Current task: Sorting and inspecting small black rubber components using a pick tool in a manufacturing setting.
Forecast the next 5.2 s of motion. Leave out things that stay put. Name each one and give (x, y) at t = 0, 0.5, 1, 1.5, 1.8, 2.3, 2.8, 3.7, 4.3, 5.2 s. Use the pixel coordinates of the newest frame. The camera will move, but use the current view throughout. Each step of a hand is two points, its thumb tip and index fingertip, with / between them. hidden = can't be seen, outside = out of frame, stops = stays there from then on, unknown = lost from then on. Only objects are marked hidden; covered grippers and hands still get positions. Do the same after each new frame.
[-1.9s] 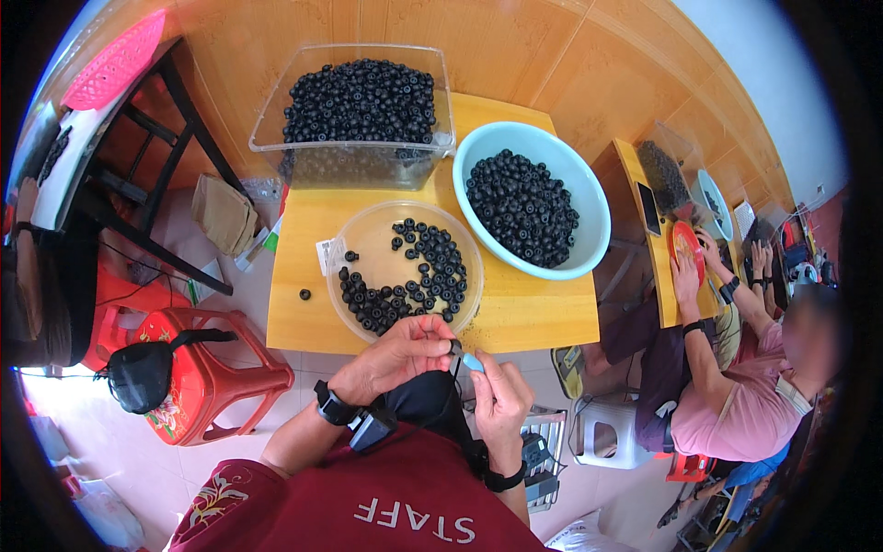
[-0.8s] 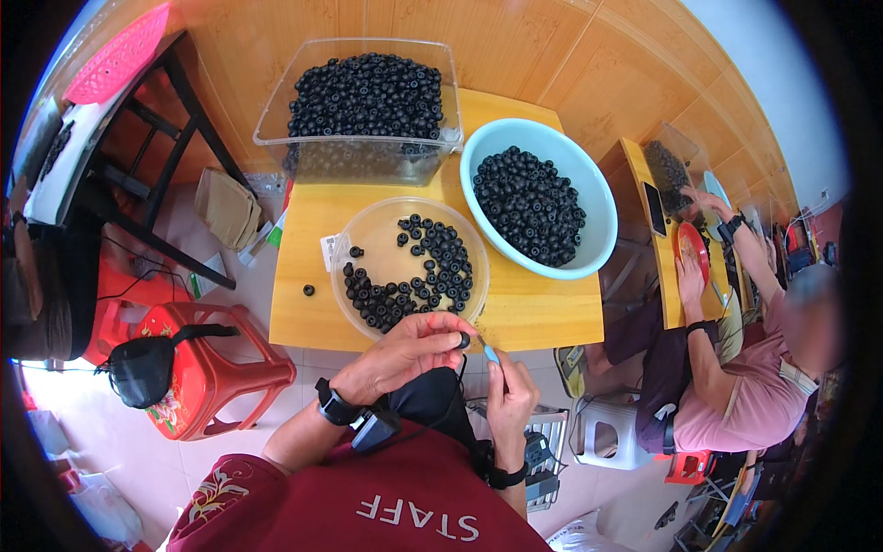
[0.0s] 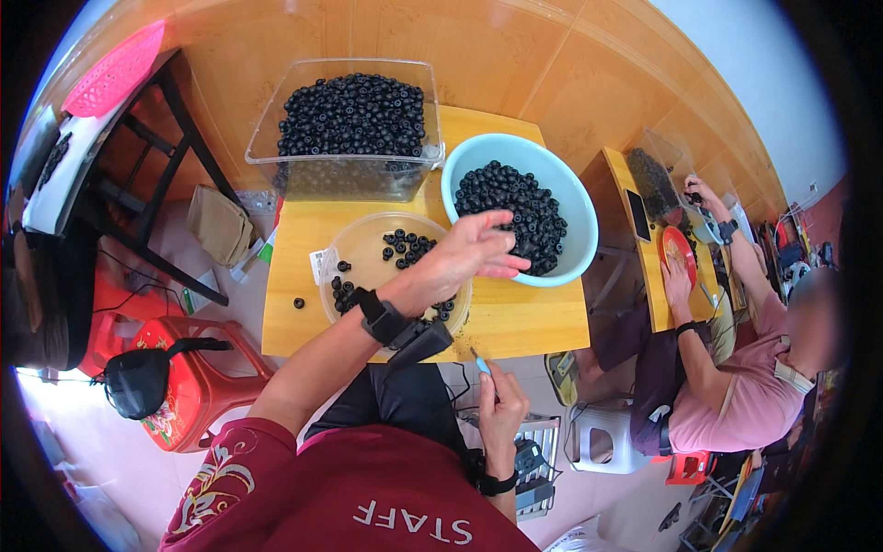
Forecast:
blue-handled pick tool: (481, 364) (474, 360) (474, 363) (470, 361) (456, 367) (461, 367) (483, 347) (491, 364) (502, 371) (490, 374)
black rubber ring: (344, 266) (365, 284) (392, 305) (426, 331) (436, 340) (442, 349) (449, 366) (447, 350) hidden hidden
left hand: (514, 234)/(516, 224) (347, 256)/(353, 245) (352, 265)/(352, 262) (421, 332)/(429, 322) (428, 339)/(437, 328) (432, 344)/(439, 335) (438, 358)/(443, 351) (443, 348)/(451, 345) (451, 222)/(452, 207) unknown
right hand: (485, 375)/(488, 364) (479, 372)/(482, 359) (480, 374)/(483, 362) (471, 371)/(476, 359) (457, 378)/(464, 362) (461, 377)/(469, 361) (482, 364)/(487, 350) (495, 373)/(499, 363) (505, 381)/(508, 372) (500, 388)/(502, 378)

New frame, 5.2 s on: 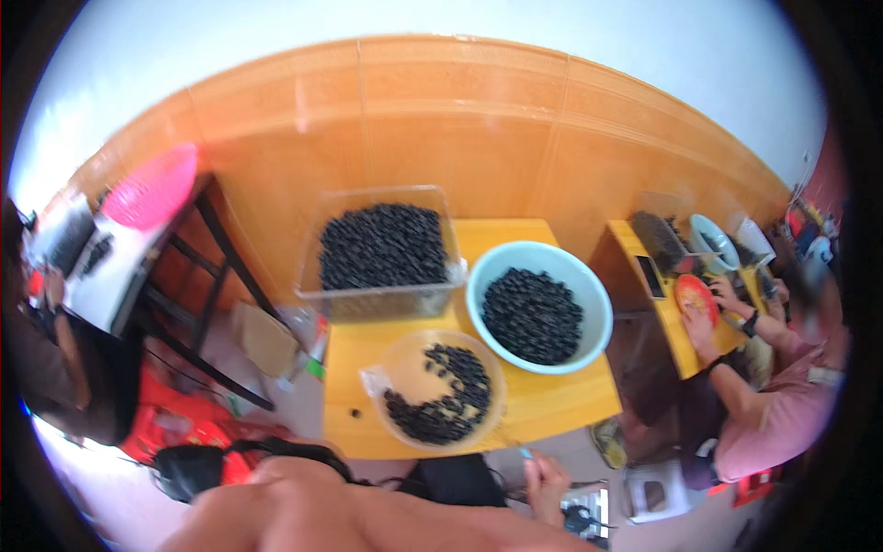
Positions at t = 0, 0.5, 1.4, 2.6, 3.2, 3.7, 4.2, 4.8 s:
blue-handled pick tool: (524, 451) (519, 446) (515, 447) (519, 441) (497, 439) (503, 439) (540, 427) (523, 434)
black rubber ring: hidden hidden hidden (464, 399) (482, 425) (487, 430) (488, 439) (485, 431)
right hand: (534, 461)/(535, 452) (527, 456)/(528, 447) (517, 456)/(519, 447) (523, 451)/(525, 439) (500, 448)/(506, 436) (504, 448)/(509, 435) (543, 436)/(545, 425) (527, 443)/(529, 433)

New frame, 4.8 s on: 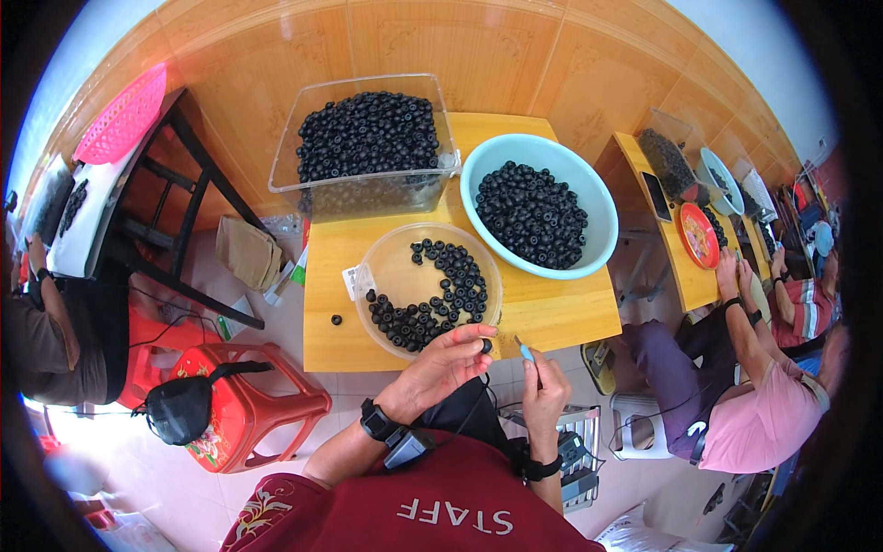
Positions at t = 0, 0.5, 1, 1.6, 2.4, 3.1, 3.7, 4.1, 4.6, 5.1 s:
blue-handled pick tool: (526, 352) (524, 358) (527, 361) (518, 362) (502, 360) (504, 358) (534, 348) (526, 355) (550, 368) (529, 361)
black rubber ring: (486, 345) (509, 296) hidden hidden hidden hidden hidden hidden hidden hidden
left hand: (479, 343)/(489, 333) (516, 287)/(521, 283) (461, 237)/(461, 230) (444, 286)/(444, 277) (475, 341)/(483, 329) (476, 342)/(475, 335) (479, 347)/(484, 334) (487, 342)/(494, 336) (580, 231)/(576, 218) (408, 245)/(407, 237)
right hand: (529, 363)/(532, 351) (529, 369)/(532, 356) (530, 372)/(532, 361) (524, 372)/(526, 361) (504, 371)/(511, 356) (505, 365)/(511, 350) (538, 359)/(540, 346) (530, 365)/(534, 353) (552, 377)/(555, 367) (533, 372)/(535, 360)

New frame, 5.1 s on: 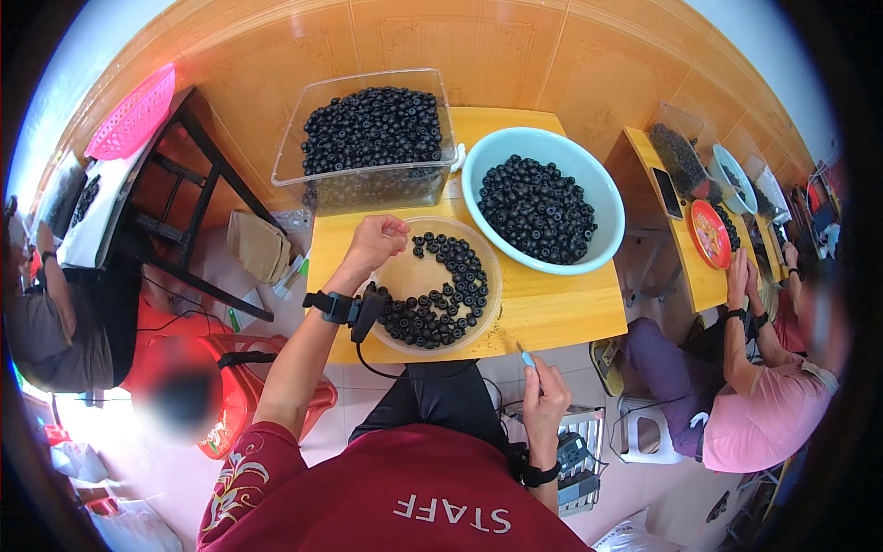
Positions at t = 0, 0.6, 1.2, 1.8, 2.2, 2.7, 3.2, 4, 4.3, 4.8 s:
blue-handled pick tool: (527, 359) (524, 360) (525, 353) (499, 352) (501, 355) (530, 346) (522, 355) (525, 357) stops
black rubber ring: (418, 253) (423, 255) (470, 314) (474, 333) (476, 339) (479, 341) (476, 345) hidden hidden hidden
black rubber ring: hidden hidden (418, 241) (418, 241) (418, 241) (418, 241) (418, 241) (418, 241) (418, 241) (437, 271)
left hand: (408, 239)/(408, 231) (419, 259)/(419, 251) (469, 323)/(484, 304) (471, 336)/(477, 320) (472, 340)/(476, 329) (473, 344)/(483, 330) (477, 343)/(483, 337) (412, 235)/(415, 229) (416, 240)/(423, 231) (423, 247)/(426, 241)
right hand: (531, 370)/(534, 358) (529, 372)/(531, 360) (530, 365)/(531, 350) (501, 361)/(508, 346) (502, 361)/(510, 346) (534, 357)/(536, 344) (526, 366)/(529, 353) (530, 367)/(532, 356) stops

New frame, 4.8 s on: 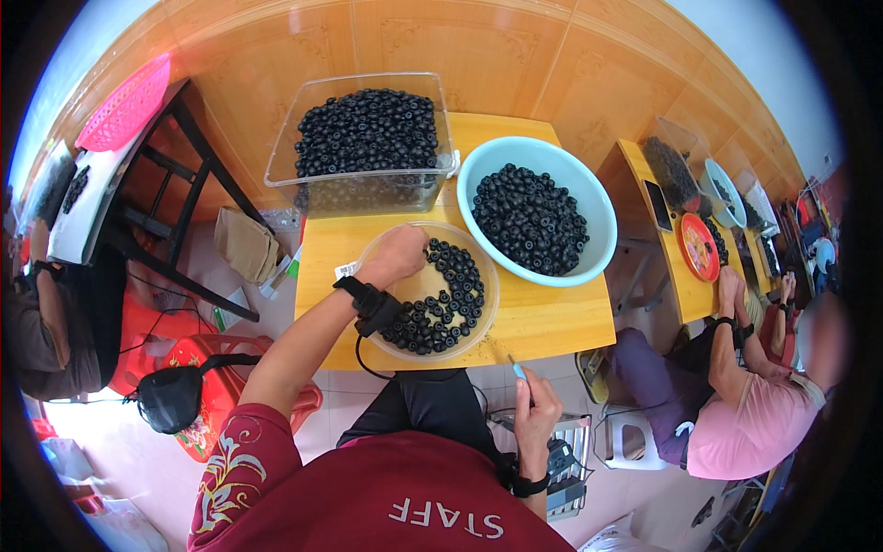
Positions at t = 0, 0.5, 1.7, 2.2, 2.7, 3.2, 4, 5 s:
blue-handled pick tool: (519, 371) (512, 355) (527, 347) (519, 356) (519, 364) (523, 368) (506, 365) (507, 361)
black rubber ring: (433, 279) (458, 319) (472, 374) (467, 346) (477, 316) hidden hidden hidden
left hand: (416, 252)/(420, 247) (454, 321)/(468, 312) (472, 370)/(476, 360) (465, 346)/(478, 333) (479, 313)/(482, 307) (475, 211)/(471, 210) (419, 289)/(423, 284) (444, 316)/(450, 302)
right hand: (522, 381)/(525, 370) (518, 366)/(518, 351) (531, 358)/(533, 345) (523, 365)/(526, 353) (524, 375)/(527, 364) (527, 380)/(529, 369) (512, 375)/(515, 365) (509, 372)/(512, 358)

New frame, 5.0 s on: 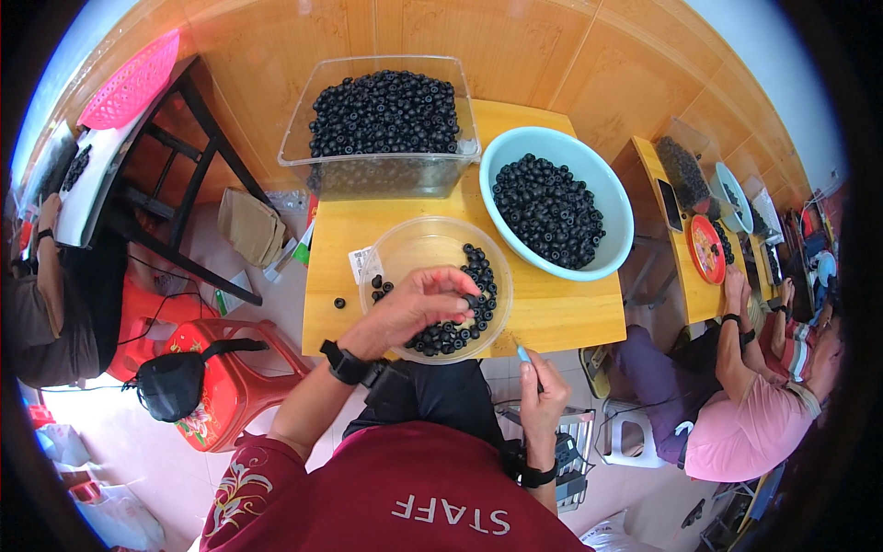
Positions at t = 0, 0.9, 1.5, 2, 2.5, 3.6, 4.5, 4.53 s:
blue-handled pick tool: (523, 353) (510, 354) (552, 347) (537, 348) (539, 357) (526, 359) (509, 359) (506, 358)
black rubber ring: (469, 301) (495, 336) (511, 354) (504, 337) (512, 310) hidden hidden hidden
black rubber ring: hidden hidden hidden hidden hidden (418, 289) (485, 340) (487, 342)
left hand: (465, 306)/(471, 293) (486, 335)/(492, 325) (503, 358)/(505, 347) (495, 337)/(509, 322) (510, 308)/(515, 302) (413, 289)/(415, 277) (476, 339)/(484, 327) (477, 338)/(485, 326)
right hand: (525, 365)/(528, 351) (514, 364)/(520, 347) (553, 358)/(557, 347) (540, 360)/(544, 349) (542, 368)/(546, 357) (531, 369)/(534, 357) (511, 372)/(517, 355) (509, 370)/(515, 354)

